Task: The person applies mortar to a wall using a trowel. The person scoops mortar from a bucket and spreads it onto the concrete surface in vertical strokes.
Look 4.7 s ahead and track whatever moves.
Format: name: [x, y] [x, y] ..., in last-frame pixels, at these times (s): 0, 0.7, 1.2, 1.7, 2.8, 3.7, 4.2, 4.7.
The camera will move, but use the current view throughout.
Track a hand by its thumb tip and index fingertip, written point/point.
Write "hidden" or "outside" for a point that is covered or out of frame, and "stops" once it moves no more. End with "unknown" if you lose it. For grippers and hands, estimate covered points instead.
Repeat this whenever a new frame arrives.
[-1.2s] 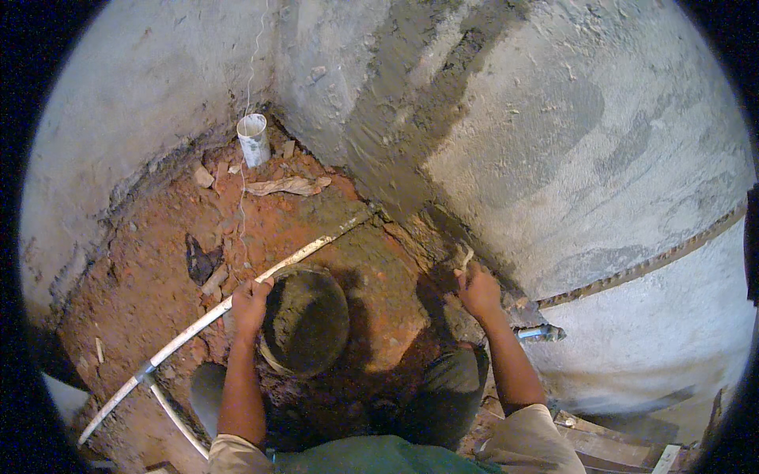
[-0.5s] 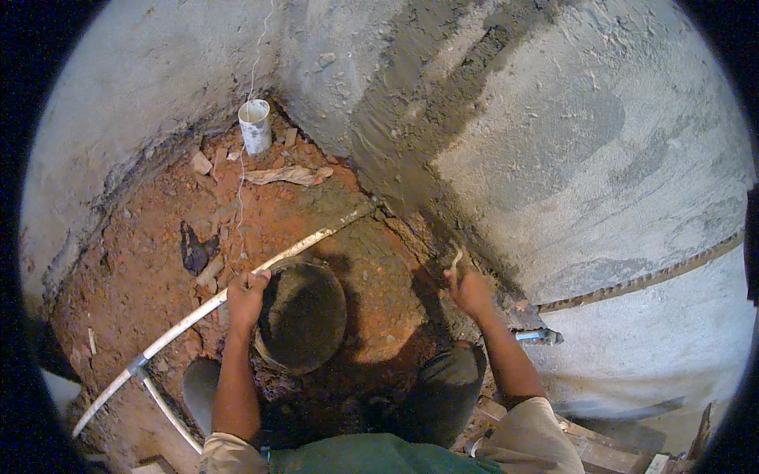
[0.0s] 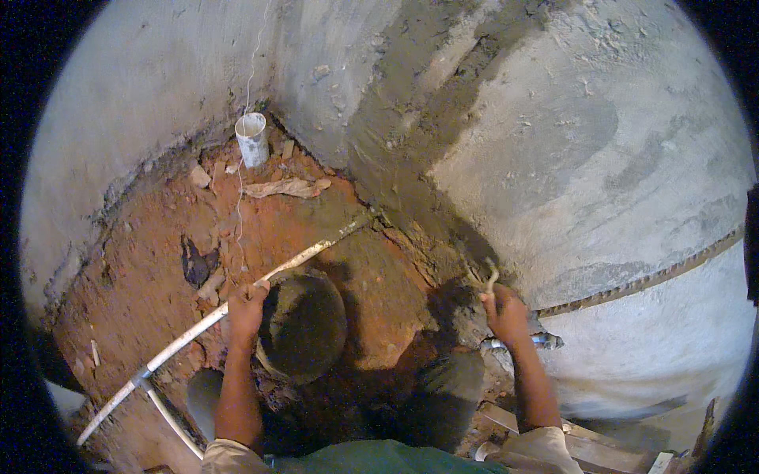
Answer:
round mortar bucket: [301, 325] [315, 332] [323, 368] hidden hidden hidden hidden hidden
wooden-handled trowel: [478, 263] [399, 293] [459, 351] hidden hidden hidden hidden hidden
left hand: [266, 284]/[260, 299] [304, 310]/[284, 314] [244, 343]/[196, 368] unknown
right hand: [485, 294]/[494, 289] [401, 331]/[393, 332] [462, 416]/[454, 417] unknown

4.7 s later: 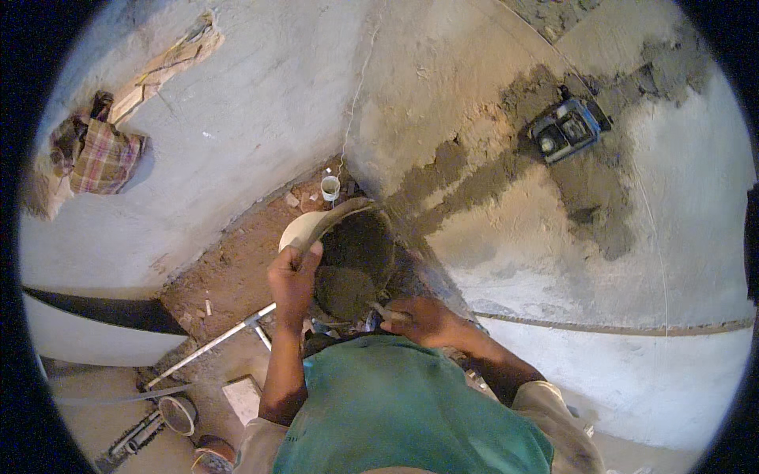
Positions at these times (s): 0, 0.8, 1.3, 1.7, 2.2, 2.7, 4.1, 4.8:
round mortar bucket: [347, 258] [266, 325] [268, 327] [268, 332] [267, 347] [270, 341] [305, 266] [311, 276]
wooden-handled trowel: [356, 297] [446, 196] [432, 228] [445, 193] [461, 193] [446, 200] [353, 265] [321, 300]
left hand: [317, 248]/[303, 271] [231, 335]/[239, 354] [228, 347]/[239, 357] [230, 351]/[241, 360] [234, 367]/[243, 372] [233, 364]/[243, 376] [259, 242]/[253, 267] [262, 252]/[258, 271]
right hand: [387, 325]/[389, 315] [462, 226]/[462, 226] [427, 255]/[435, 256] [442, 218]/[452, 219] [457, 224]/[467, 226] [441, 222]/[452, 225] [376, 298]/[386, 288] [333, 329]/[334, 315]

